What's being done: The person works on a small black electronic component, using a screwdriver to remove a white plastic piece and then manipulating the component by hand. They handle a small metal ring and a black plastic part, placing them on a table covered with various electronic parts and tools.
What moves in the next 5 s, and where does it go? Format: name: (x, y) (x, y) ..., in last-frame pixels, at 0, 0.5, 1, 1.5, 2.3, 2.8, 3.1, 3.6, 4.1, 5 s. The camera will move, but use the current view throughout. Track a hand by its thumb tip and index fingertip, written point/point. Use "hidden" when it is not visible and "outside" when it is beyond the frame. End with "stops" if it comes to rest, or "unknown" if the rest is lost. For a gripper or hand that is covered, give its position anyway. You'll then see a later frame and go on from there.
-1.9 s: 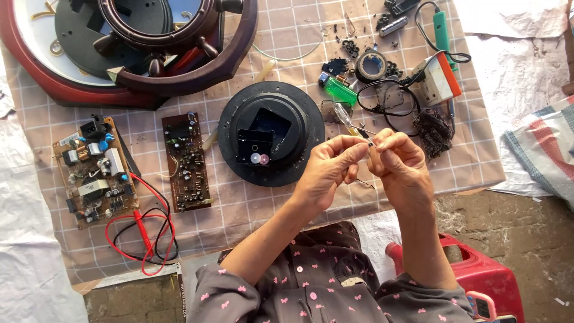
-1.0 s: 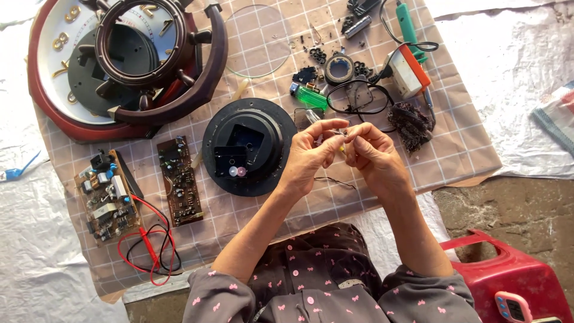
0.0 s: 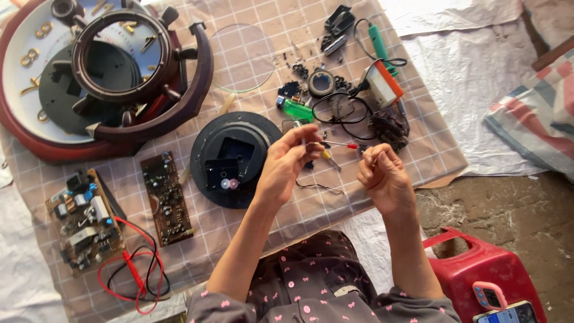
small white plastic gear: hidden hidden (261, 181) (257, 190) (256, 201) (259, 202) (262, 201) (267, 191) (268, 186) (227, 190)
left hand: (306, 148)/(317, 126) (266, 170)/(268, 168) (258, 182)/(263, 173) (253, 191)/(262, 183) (255, 205)/(260, 194) (257, 206)/(260, 197) (259, 203)/(262, 196) (261, 191)/(265, 188) (266, 187)/(267, 180) (218, 190)/(225, 185)
right hand: (381, 153)/(376, 154) (343, 168)/(339, 170) (290, 196)/(291, 183) (260, 210)/(266, 206) (253, 216)/(260, 214) (247, 223)/(253, 219) (248, 223)/(253, 219) (254, 202)/(253, 206) (273, 193)/(277, 196) (312, 131)/(311, 132)

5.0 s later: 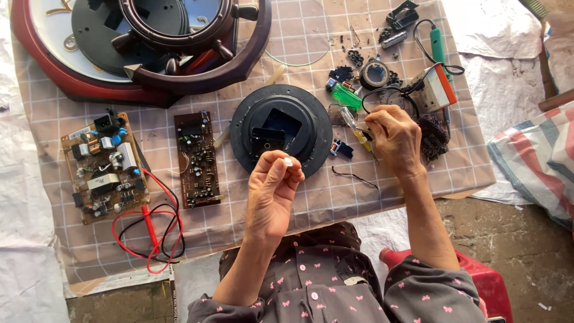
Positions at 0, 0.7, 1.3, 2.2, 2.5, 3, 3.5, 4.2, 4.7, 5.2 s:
small white plastic gear: (288, 162) (300, 205) (292, 220) (304, 169) (308, 151) (303, 126) (314, 126) (330, 126) hidden hidden
left hand: (280, 160)/(285, 157) (290, 207)/(300, 196) (285, 223)/(287, 210) (309, 191)/(303, 181) (300, 149)/(297, 147) (303, 124)/(297, 122) (310, 124)/(302, 118) (346, 122)/(343, 118) (332, 111)/(342, 123) (326, 112)/(336, 124)
right hand: (368, 121)/(368, 121) (386, 135)/(384, 138) (310, 244)/(296, 212) (315, 201)/(302, 181) (332, 172)/(320, 140) (314, 146)/(303, 127) (315, 134)/(305, 116) (338, 145)/(329, 122) stops

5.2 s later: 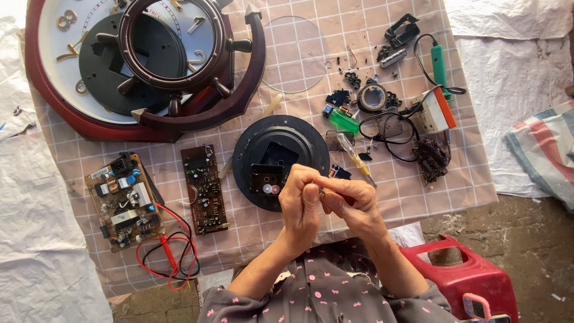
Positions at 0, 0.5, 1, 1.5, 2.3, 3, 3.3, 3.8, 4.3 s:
small white plastic gear: hidden hidden (305, 175) hidden hidden hidden (341, 229) (335, 194) (330, 194)
small screwdriver with red and clear handle: hidden hidden (349, 178) (326, 189) (345, 202) (325, 257) (332, 237) (343, 206) (340, 204)
left hand: (309, 185)/(323, 185) (309, 183)/(321, 184) (291, 168)/(313, 184) (312, 176)/(316, 188) (340, 196)/(337, 198) (335, 240)/(324, 245) (331, 229)/(327, 235) (323, 198)/(321, 181) (334, 202)/(330, 183)
right hand: (324, 196)/(314, 179) (322, 183)/(315, 177) (327, 179)/(326, 168) (316, 179)/(311, 178) (338, 194)/(336, 196) (340, 242)/(335, 240) (333, 227)/(326, 223) (340, 194)/(334, 197) (336, 192)/(323, 191)

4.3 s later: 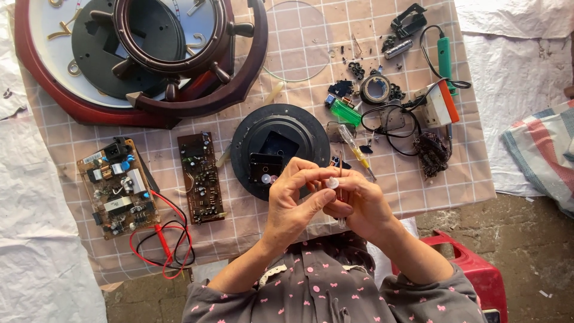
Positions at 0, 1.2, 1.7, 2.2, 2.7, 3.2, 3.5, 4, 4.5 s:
small white plastic gear: (332, 183) (321, 186) (315, 201) (310, 213) (306, 224) (316, 207) (320, 206) (317, 202) (316, 196)
small screwdriver with red and clear handle: (341, 194) (355, 201) (364, 178) (370, 162) (375, 149) (378, 152) (408, 175) (371, 189) (332, 208)
left hand: (336, 191)/(333, 171) (318, 183)/(314, 184) (325, 209)/(326, 205) (318, 223)/(319, 221) (304, 222)/(302, 219) (310, 200)/(311, 202) (315, 201)/(319, 191) (313, 202)/(308, 198) (317, 198)/(320, 191)
right hand: (337, 182)/(324, 181) (322, 192)/(326, 183) (329, 213)/(328, 211) (319, 230)/(319, 226) (375, 150)/(376, 148) (382, 152)/(379, 153) (414, 172)/(414, 170) (365, 222)/(369, 218) (342, 223)/(340, 216)

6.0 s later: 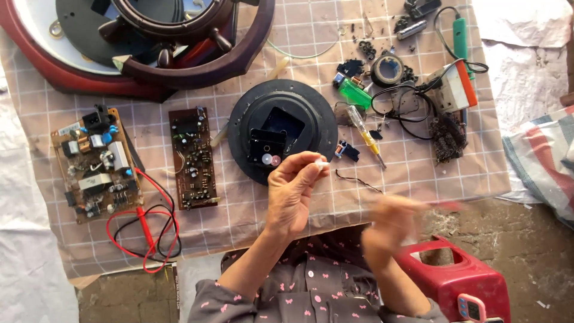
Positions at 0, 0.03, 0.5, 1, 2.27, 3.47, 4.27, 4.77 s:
small screwdriver with red and clear handle: (444, 206) (340, 175) (382, 175) (348, 180) (346, 176) (420, 186) (363, 176) (401, 128)
left hand: (321, 166)/(319, 158) (322, 166)/(321, 159) (316, 166)/(318, 151) (322, 169)/(322, 160) (319, 168)/(318, 159) (314, 166)/(314, 156) (314, 167)/(312, 158) (306, 165)/(303, 159)
right hand: (362, 207)/(354, 198) (345, 206)/(338, 194) (359, 196)/(345, 200) (345, 203)/(334, 205) (349, 203)/(344, 208) (377, 206)/(361, 203) (349, 199)/(335, 207) (388, 153)/(382, 159)

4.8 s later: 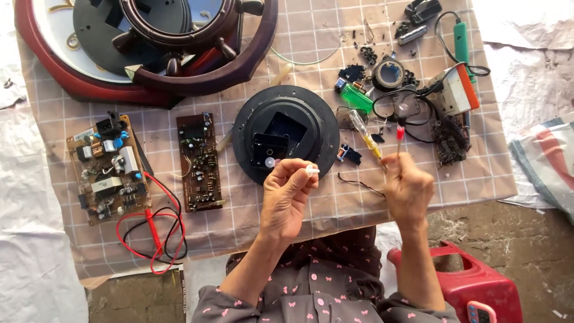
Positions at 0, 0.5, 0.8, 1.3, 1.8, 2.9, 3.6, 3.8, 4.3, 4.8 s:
small white plastic gear: (312, 170) (309, 168) (308, 165) (321, 174) (322, 180) (334, 196) hidden hidden hidden hidden
left hand: (308, 171)/(305, 165) (301, 164)/(305, 161) (301, 164)/(305, 163) (316, 176)/(308, 164) (324, 185)/(312, 169) (326, 193)/(328, 192) (334, 222)/(339, 217) (328, 225)/(336, 220) (329, 227)/(336, 218) (337, 223)/(333, 208)
right hand: (390, 158)/(384, 164) (399, 145)/(406, 147) (413, 150)/(413, 146) (335, 182)/(340, 179) (322, 182)/(331, 178) (338, 198)/(338, 198) (329, 218)/(331, 219) (332, 220)/(325, 222) (337, 215)/(332, 227) (345, 209)/(341, 230)

